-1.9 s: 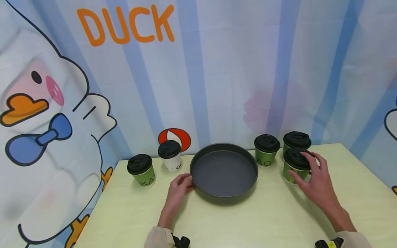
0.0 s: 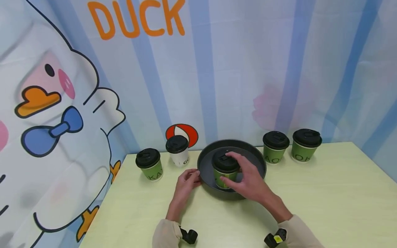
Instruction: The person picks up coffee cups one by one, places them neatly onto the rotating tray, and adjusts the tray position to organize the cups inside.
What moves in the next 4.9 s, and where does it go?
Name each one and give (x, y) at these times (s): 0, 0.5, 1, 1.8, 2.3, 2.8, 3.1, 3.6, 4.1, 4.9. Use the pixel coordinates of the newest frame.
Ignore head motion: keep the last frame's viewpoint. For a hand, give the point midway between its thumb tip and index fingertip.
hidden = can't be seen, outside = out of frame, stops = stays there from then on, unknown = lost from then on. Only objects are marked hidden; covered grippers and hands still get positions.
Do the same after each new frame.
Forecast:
green cup with black lid: (226, 169) (222, 173) (220, 173) (222, 174) (218, 173) (214, 172) (213, 172) (211, 169) (210, 168) (208, 164)
right hand: (221, 163) (219, 166) (263, 165) (259, 163) (258, 164) (259, 165) (258, 167) stops

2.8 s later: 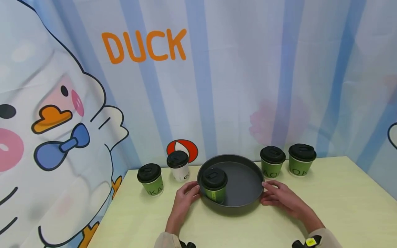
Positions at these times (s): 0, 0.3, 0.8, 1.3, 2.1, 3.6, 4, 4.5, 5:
green cup with black lid: (214, 185) (213, 185) (211, 183) (210, 181) (208, 177) (207, 173) stops
green cup with black lid: (272, 162) (272, 162) (272, 162) (272, 162) (272, 162) (270, 159) (271, 162) (272, 162) (259, 160)
right hand: (257, 178) (256, 180) (256, 182) (256, 182) (256, 181) (260, 153) (260, 155) (260, 155) (248, 154)

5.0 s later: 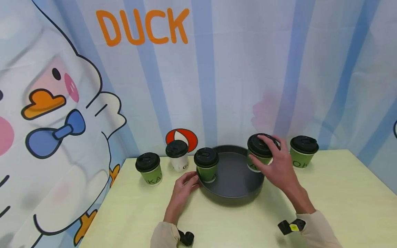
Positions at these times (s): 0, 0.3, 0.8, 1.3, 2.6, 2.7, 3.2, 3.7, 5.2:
green cup with black lid: (207, 165) (207, 165) (207, 165) (207, 165) (207, 158) (207, 155) (209, 150) (214, 147) (222, 147)
green cup with black lid: (261, 153) (238, 168) (227, 178) (225, 178) (219, 178) (216, 176) (212, 174) (210, 171) (207, 162)
right hand: (250, 146) (228, 160) (217, 173) (224, 165) (255, 172) (256, 176) (255, 175) (256, 176) (291, 144)

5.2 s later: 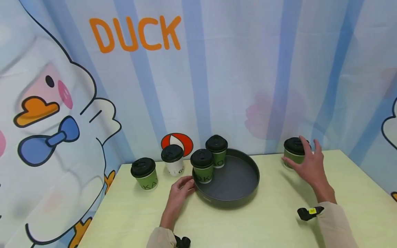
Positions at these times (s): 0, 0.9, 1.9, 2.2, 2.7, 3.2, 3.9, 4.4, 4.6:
green cup with black lid: (203, 166) (203, 166) (203, 166) (203, 166) (203, 166) (203, 166) (202, 163) (203, 158) (204, 156)
green cup with black lid: (295, 153) (289, 159) (226, 173) (218, 179) (216, 181) (216, 181) (216, 180) (210, 179) (209, 178)
right hand: (285, 145) (280, 150) (220, 164) (211, 172) (209, 175) (216, 166) (250, 168) (251, 170) (251, 175)

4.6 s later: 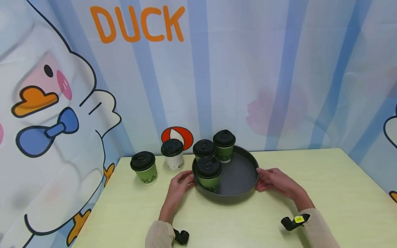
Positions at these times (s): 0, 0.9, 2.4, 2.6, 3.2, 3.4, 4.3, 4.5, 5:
green cup with black lid: (225, 146) (233, 148) (240, 151) stops
green cup with black lid: (204, 152) (211, 149) (218, 147) stops
green cup with black lid: (208, 174) (203, 168) (202, 160) stops
green cup with black lid: (145, 167) (145, 167) (145, 167) (145, 167) (144, 167) (144, 167) (157, 151) (174, 150) (209, 162)
left hand: (193, 169) (193, 169) (184, 162) (168, 155) (148, 160) (147, 158) (162, 144) (177, 143) (209, 154)

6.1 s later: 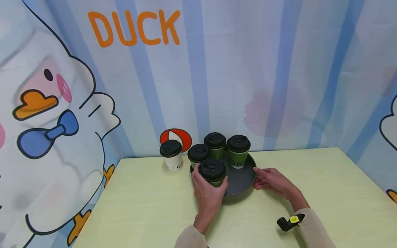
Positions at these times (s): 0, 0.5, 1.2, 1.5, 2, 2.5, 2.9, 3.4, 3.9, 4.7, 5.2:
green cup with black lid: (238, 151) (238, 151) (242, 154) (242, 154) (245, 159) (246, 162) stops
green cup with black lid: (215, 147) (215, 147) (219, 147) (220, 147) (225, 148) (230, 148) stops
green cup with black lid: (199, 158) (199, 158) (200, 155) (201, 153) (204, 150) (208, 148) stops
green cup with black lid: (213, 176) (213, 176) (209, 174) (207, 175) (204, 171) (202, 168) stops
left hand: (211, 166) (191, 156) (193, 170) (193, 171) (193, 170) (192, 170) (192, 170) (181, 160) (170, 149) stops

